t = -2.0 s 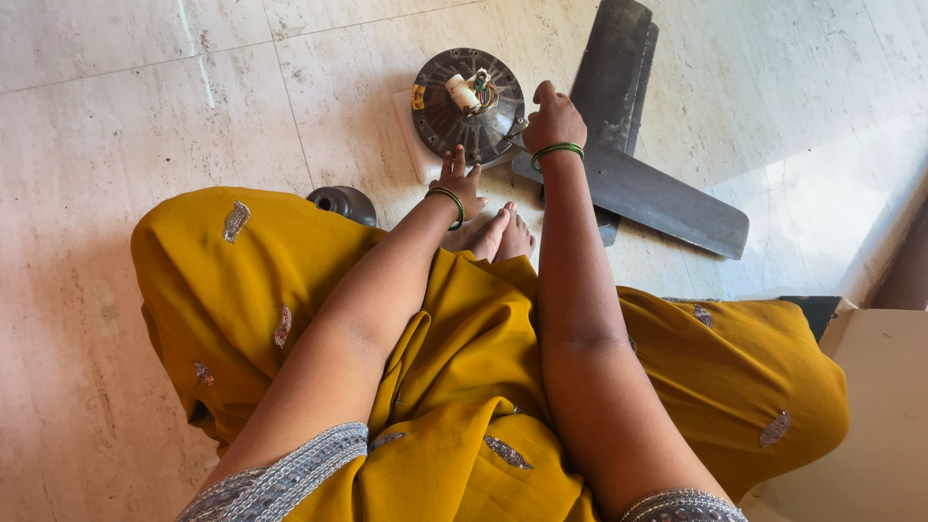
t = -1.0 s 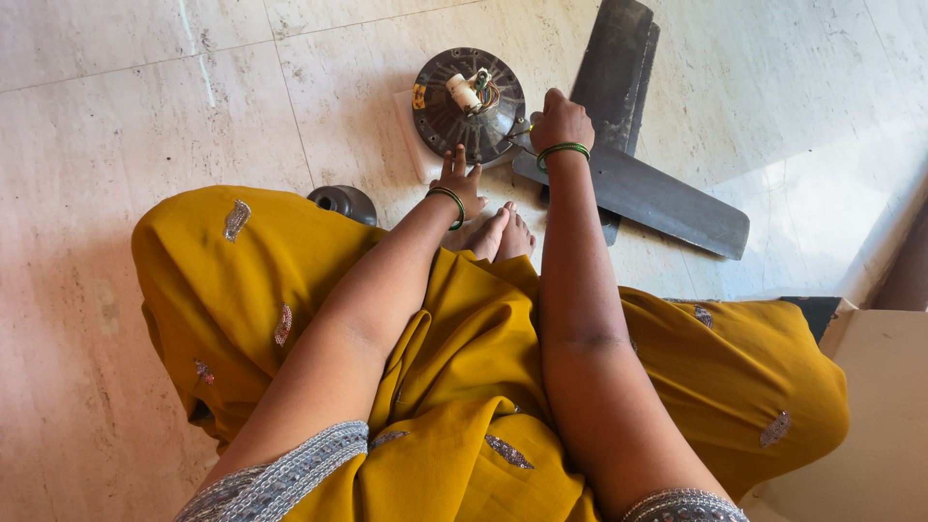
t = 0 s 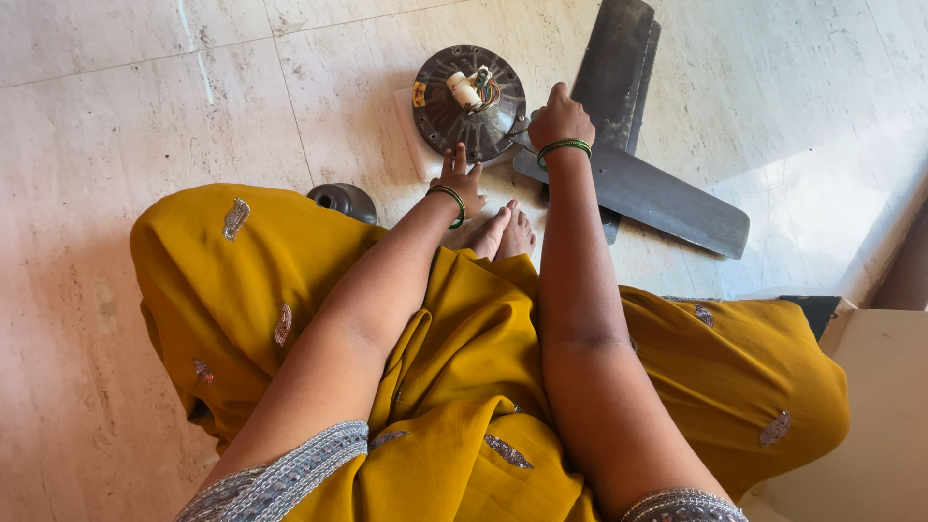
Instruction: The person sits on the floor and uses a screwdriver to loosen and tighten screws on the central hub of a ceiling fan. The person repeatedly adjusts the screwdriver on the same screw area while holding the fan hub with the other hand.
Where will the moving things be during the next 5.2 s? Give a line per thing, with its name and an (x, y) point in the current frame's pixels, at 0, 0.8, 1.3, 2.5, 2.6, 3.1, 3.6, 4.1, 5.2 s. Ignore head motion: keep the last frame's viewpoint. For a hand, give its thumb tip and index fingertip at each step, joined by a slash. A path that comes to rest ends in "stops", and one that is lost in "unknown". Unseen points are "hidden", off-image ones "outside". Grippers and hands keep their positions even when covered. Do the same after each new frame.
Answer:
right hand: (544, 111)/(557, 103) (543, 118)/(537, 100) (546, 100)/(560, 103) (546, 107)/(562, 105) (545, 108)/(558, 105) (542, 119)/(544, 107) (545, 105)/(566, 102) (553, 117)/(557, 103) (544, 114)/(544, 104)

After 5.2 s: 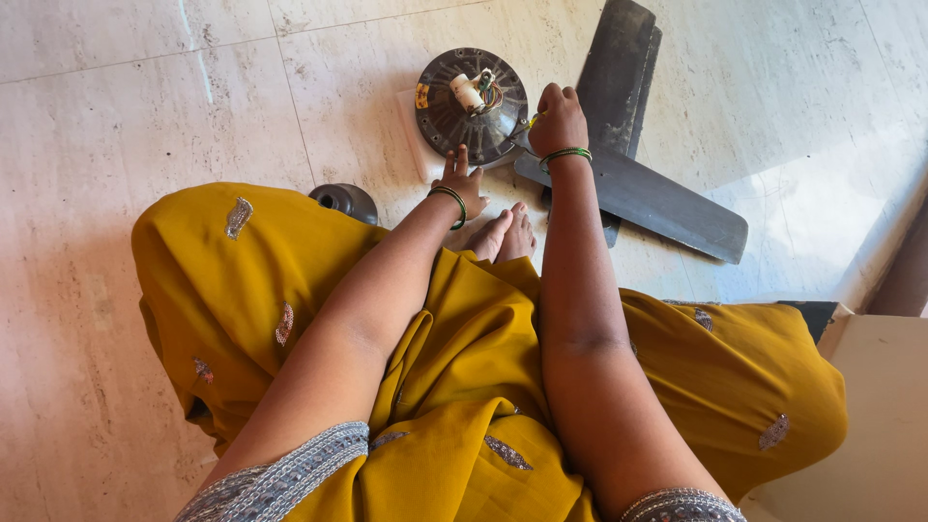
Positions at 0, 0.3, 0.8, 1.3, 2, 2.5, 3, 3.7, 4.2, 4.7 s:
yellow-handled screwdriver: (532, 122) (538, 122) (533, 122) (529, 122) (533, 125) (534, 125) (520, 152) (573, 136) (574, 164) hidden
right hand: (544, 117)/(545, 107) (539, 110)/(561, 107) (542, 114)/(549, 107) (538, 118)/(538, 101) (544, 104)/(557, 108) (540, 113)/(546, 114) (530, 148)/(523, 149) (604, 113)/(601, 119) (600, 127)/(604, 125) (529, 217)/(541, 220)

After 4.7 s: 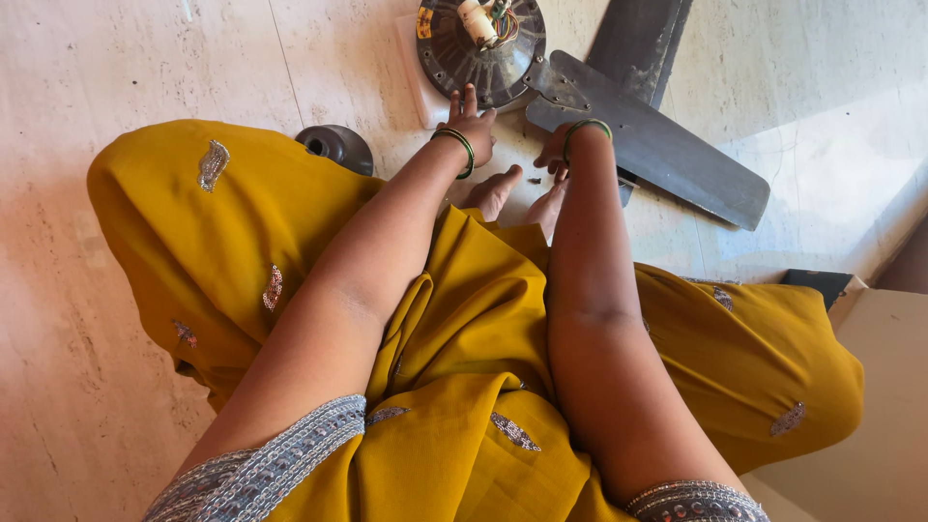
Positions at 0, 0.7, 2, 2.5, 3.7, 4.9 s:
yellow-handled screwdriver: hidden hidden (579, 91) (592, 48) (573, 46) (573, 48)
right hand: (540, 168)/(552, 172) (530, 178)/(534, 165) (592, 73)/(599, 48) (611, 41)/(632, 21) (587, 30)/(601, 29) (595, 30)/(597, 32)

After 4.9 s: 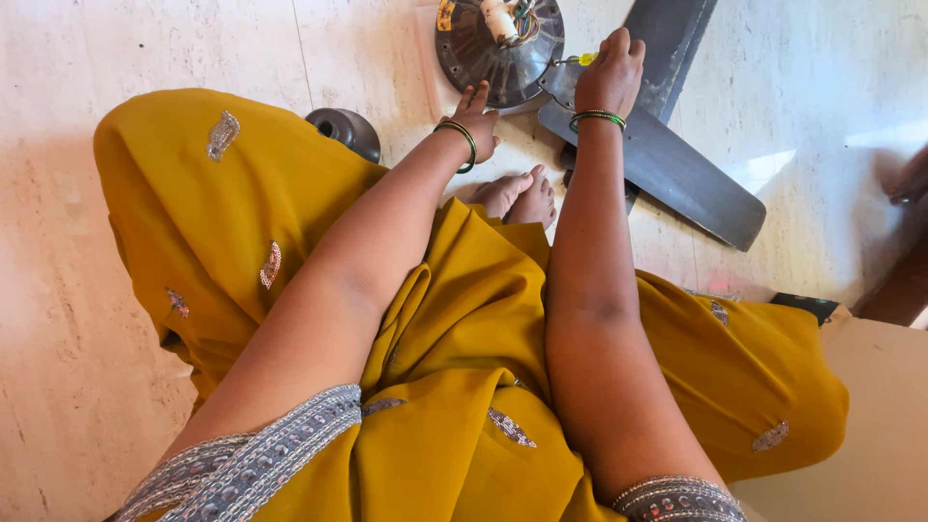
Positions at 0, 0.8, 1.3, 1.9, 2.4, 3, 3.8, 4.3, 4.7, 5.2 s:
right hand: (609, 44)/(610, 46) (592, 33)/(611, 38) (597, 38)/(608, 43) (593, 49)/(606, 47) (594, 52)/(602, 49) (593, 54)/(601, 47) (588, 52)/(603, 47) (593, 39)/(604, 50) (594, 47)/(605, 51) (593, 49)/(599, 50)

